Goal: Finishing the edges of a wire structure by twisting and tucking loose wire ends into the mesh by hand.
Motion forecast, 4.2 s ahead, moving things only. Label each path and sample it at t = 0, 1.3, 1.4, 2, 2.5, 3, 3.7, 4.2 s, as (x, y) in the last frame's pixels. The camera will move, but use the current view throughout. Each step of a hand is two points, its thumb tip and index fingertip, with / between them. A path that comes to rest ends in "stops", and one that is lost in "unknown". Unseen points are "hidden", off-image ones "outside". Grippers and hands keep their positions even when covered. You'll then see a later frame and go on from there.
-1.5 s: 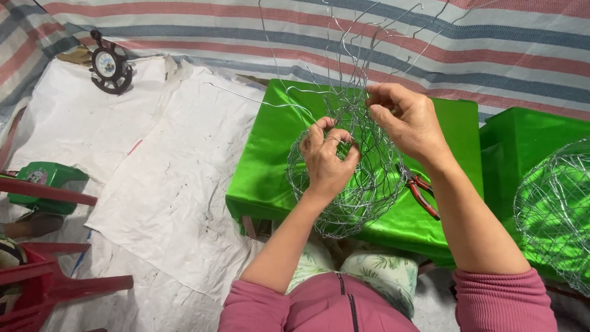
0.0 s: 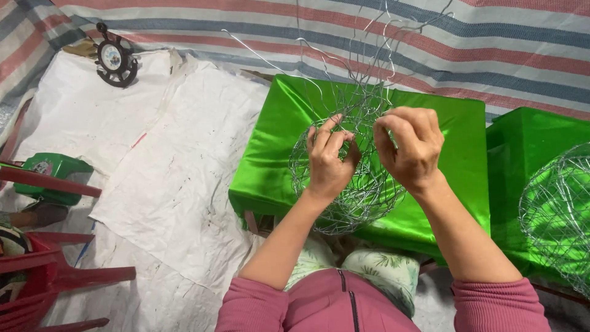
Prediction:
left hand: (352, 141)/(353, 140) (358, 137)/(356, 125) (359, 138)/(356, 125) (360, 136)/(358, 128) (365, 145)/(366, 132) (368, 144)/(368, 126) (368, 145)/(357, 118) (366, 148)/(366, 145)
right hand: (379, 122)/(380, 119) (385, 119)/(383, 120) (386, 119)/(381, 121) (372, 140)/(372, 134) (383, 132)/(378, 140) (398, 129)/(389, 137) (402, 127)/(399, 135) (400, 142)/(404, 144)

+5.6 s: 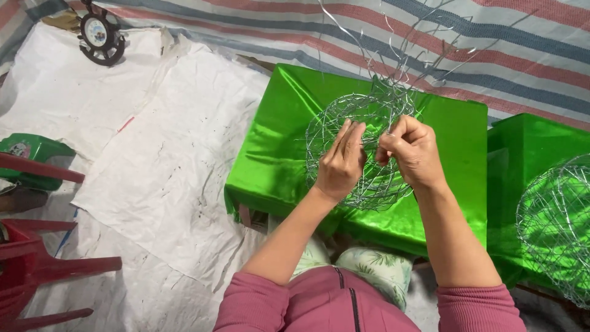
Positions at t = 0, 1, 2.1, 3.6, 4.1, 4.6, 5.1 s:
left hand: (358, 140)/(362, 120) (355, 143)/(364, 130) (354, 143)/(355, 137) (371, 146)/(366, 142) (372, 143)/(362, 134) (390, 134)/(381, 112) (399, 130)/(394, 119)
right hand: (381, 137)/(393, 144) (380, 140)/(385, 148) (394, 139)/(376, 152) (398, 154)/(379, 149) (458, 129)/(438, 124) (451, 145)/(443, 125) (426, 59)/(430, 64)

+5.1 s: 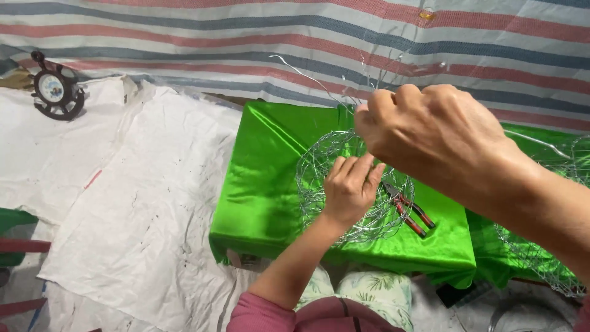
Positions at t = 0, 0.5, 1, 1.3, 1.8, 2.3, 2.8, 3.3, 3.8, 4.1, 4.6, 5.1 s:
small wire mesh basket with loose ends: (355, 184) (364, 193) (342, 179) (348, 185) (348, 186) (330, 160) (326, 164) (331, 181) (349, 187) (351, 188) (363, 188) (359, 182)
red-handled pliers: (406, 207) (406, 207) (406, 207) (406, 207) (406, 207) (406, 207) (406, 207) (406, 207) (406, 207) (406, 207) (406, 207) (431, 189)
green satin table cover: (343, 184) (343, 184) (343, 184) (343, 184) (343, 184) (332, 186) (349, 196) (366, 191) (355, 187) (350, 196) (346, 189) (351, 193)
left hand: (380, 164)/(374, 153) (387, 145)/(379, 137) (387, 152)/(381, 143) (380, 158)/(380, 147) (351, 133)/(346, 134) (304, 116)/(304, 114) (290, 130)/(287, 123) (298, 148)/(294, 140) (313, 146)/(312, 137) (334, 151)/(331, 143) (337, 146)/(336, 141) (344, 135)/(343, 130)
right hand: (397, 105)/(401, 109) (448, 121)/(430, 119) (470, 154)/(481, 171) (417, 101)/(435, 135) (488, 137)/(486, 124) (413, 162)/(419, 152) (435, 166)/(448, 157) (470, 186)/(467, 194) (458, 186)/(454, 194) (456, 193)/(451, 205) (467, 223)/(455, 220) (405, 218)/(410, 207)

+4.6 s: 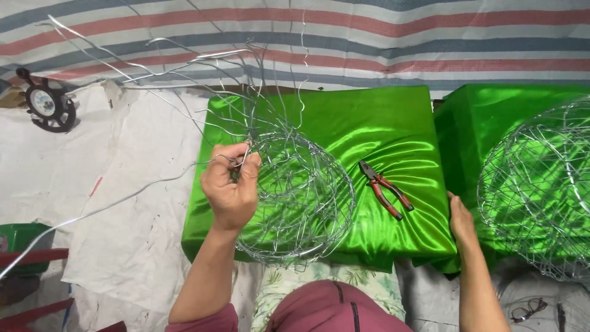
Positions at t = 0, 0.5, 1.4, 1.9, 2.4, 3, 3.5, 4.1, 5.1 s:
small wire mesh basket with loose ends: (291, 198) (287, 191) (291, 191) (282, 194) (282, 192) (289, 194) (295, 183) (277, 161) (281, 168)
red-handled pliers: (383, 188) (384, 186) (406, 200) (366, 214) stops
left hand: (253, 154)/(252, 147) (261, 139)/(260, 133) (287, 153)/(280, 145) (292, 179)/(288, 159) (276, 171)/(277, 168) (299, 158)/(305, 145) (307, 117)/(324, 109) (282, 86)/(285, 72) (308, 118)/(307, 105)
right hand: (456, 196)/(446, 193) (388, 199)/(392, 186) (424, 209)/(426, 198) (335, 161)/(335, 140) (320, 135)/(317, 141) (364, 133)/(392, 130) (299, 86)/(280, 74) (267, 32)/(265, 0) (292, 83)/(290, 74)

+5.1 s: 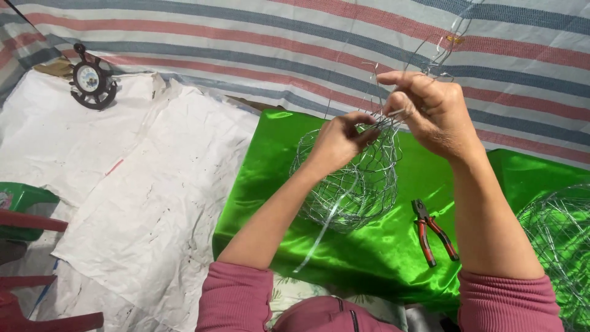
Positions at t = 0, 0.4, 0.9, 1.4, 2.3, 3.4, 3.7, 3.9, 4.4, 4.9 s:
left hand: (379, 134)/(377, 124) (373, 132)/(380, 114) (362, 129)/(372, 114) (364, 129)/(373, 114) (358, 123)/(362, 109) (347, 129)/(354, 124) (364, 130)/(370, 128) (369, 142)/(376, 122) (359, 124)/(363, 127) (360, 136)/(351, 132)
right hand: (390, 98)/(385, 91) (404, 131)/(389, 101) (457, 146)/(434, 131) (389, 107)/(415, 78) (416, 106)/(422, 106) (401, 105)/(389, 116) (403, 110)/(388, 120) (396, 110)/(383, 114) (399, 109)/(383, 117) (395, 105)/(382, 111)

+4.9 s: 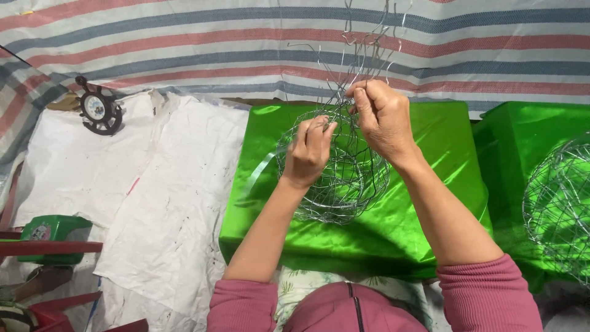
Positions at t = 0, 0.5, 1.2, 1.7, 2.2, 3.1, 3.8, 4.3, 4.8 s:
small wire mesh basket with loose ends: (334, 166) (335, 165) (326, 167) (321, 171) (323, 169) stops
left hand: (334, 124)/(323, 122) (318, 119)/(312, 118) (308, 120)/(312, 129) (306, 131)/(313, 135) (321, 128)/(322, 137) (308, 127)/(311, 140) (314, 124)/(314, 142) (313, 130)/(315, 142) (329, 136)/(324, 145)
right hand: (361, 86)/(350, 95) (364, 82)/(351, 92) (355, 98)/(348, 93) (319, 127)/(317, 115) (326, 131)/(333, 136) (333, 143)/(340, 152) (344, 137)/(342, 144) (335, 146)/(329, 146) (364, 105)/(364, 111)

